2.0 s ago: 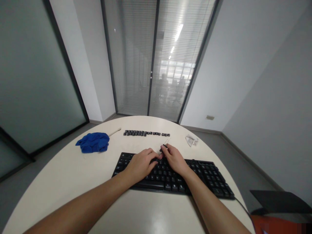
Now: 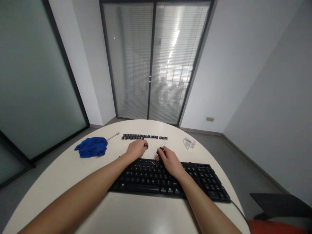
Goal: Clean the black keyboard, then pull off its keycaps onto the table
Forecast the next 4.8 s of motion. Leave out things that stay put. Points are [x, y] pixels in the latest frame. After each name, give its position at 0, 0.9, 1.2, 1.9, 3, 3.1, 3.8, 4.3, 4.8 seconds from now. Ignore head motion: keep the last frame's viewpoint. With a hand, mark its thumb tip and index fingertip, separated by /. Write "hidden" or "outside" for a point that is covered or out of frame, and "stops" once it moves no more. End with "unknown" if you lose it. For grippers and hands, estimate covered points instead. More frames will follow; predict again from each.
wire keycap puller: [160, 150] [161, 150] [161, 150] [161, 149] [157, 149] [157, 149] [159, 156] [160, 151] [160, 150]
black keycap: [147, 147] [146, 137] stops
left hand: [147, 147]/[148, 147] [147, 139]/[147, 139] [146, 139]/[146, 138] [155, 168]/[153, 163] [152, 167]/[152, 162] [152, 167]/[152, 161] [152, 167]/[151, 164] [152, 168]/[155, 160] [153, 167]/[156, 161]
right hand: [158, 149]/[158, 156] [158, 149]/[158, 156] [158, 149]/[158, 156] [158, 149]/[158, 152] [155, 152]/[155, 157] [155, 152]/[155, 157] [154, 157]/[156, 161] [156, 152]/[156, 158] [159, 149]/[156, 156]

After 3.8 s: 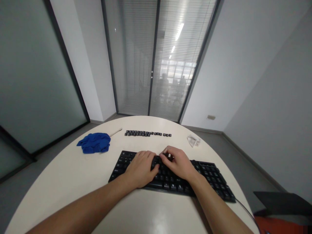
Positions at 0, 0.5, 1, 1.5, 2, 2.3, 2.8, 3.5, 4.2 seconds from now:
left hand: [158, 165]/[156, 161] [158, 165]/[161, 158] [159, 164]/[162, 158] [158, 163]/[159, 159] [156, 165]/[158, 157] [156, 164]/[158, 156] [156, 163]/[158, 159] [156, 162]/[159, 161] [154, 158]/[156, 156]
right hand: [161, 155]/[163, 158] [163, 150]/[162, 155] [165, 147]/[162, 153] [165, 147]/[161, 152] [162, 150]/[160, 155] [162, 149]/[160, 155] [165, 147]/[161, 151] stops

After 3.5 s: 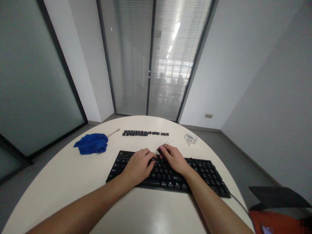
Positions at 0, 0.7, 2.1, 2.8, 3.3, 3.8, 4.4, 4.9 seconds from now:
black keycap: [155, 156] [152, 155] [151, 145] [150, 135] stops
left hand: [154, 161]/[156, 160] [151, 157]/[153, 155] [150, 147]/[150, 144] [151, 137]/[151, 136] [149, 136]/[150, 134] [156, 155]/[153, 149] [153, 158]/[155, 155] [153, 158]/[155, 157]
right hand: [160, 146]/[158, 151] [162, 144]/[160, 150] [163, 144]/[162, 150] [163, 144]/[162, 150] [163, 144]/[162, 150] [166, 142]/[164, 149] [164, 146]/[163, 153] [159, 151]/[159, 158]

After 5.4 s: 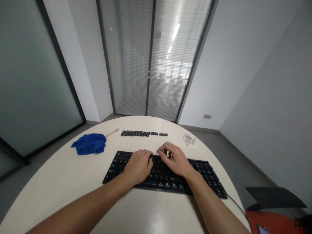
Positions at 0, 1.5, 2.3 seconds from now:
left hand: [151, 158]/[153, 157] [157, 162]/[161, 158] [157, 162]/[160, 158]
right hand: [160, 152]/[159, 155] [161, 145]/[162, 151] [164, 142]/[165, 149]

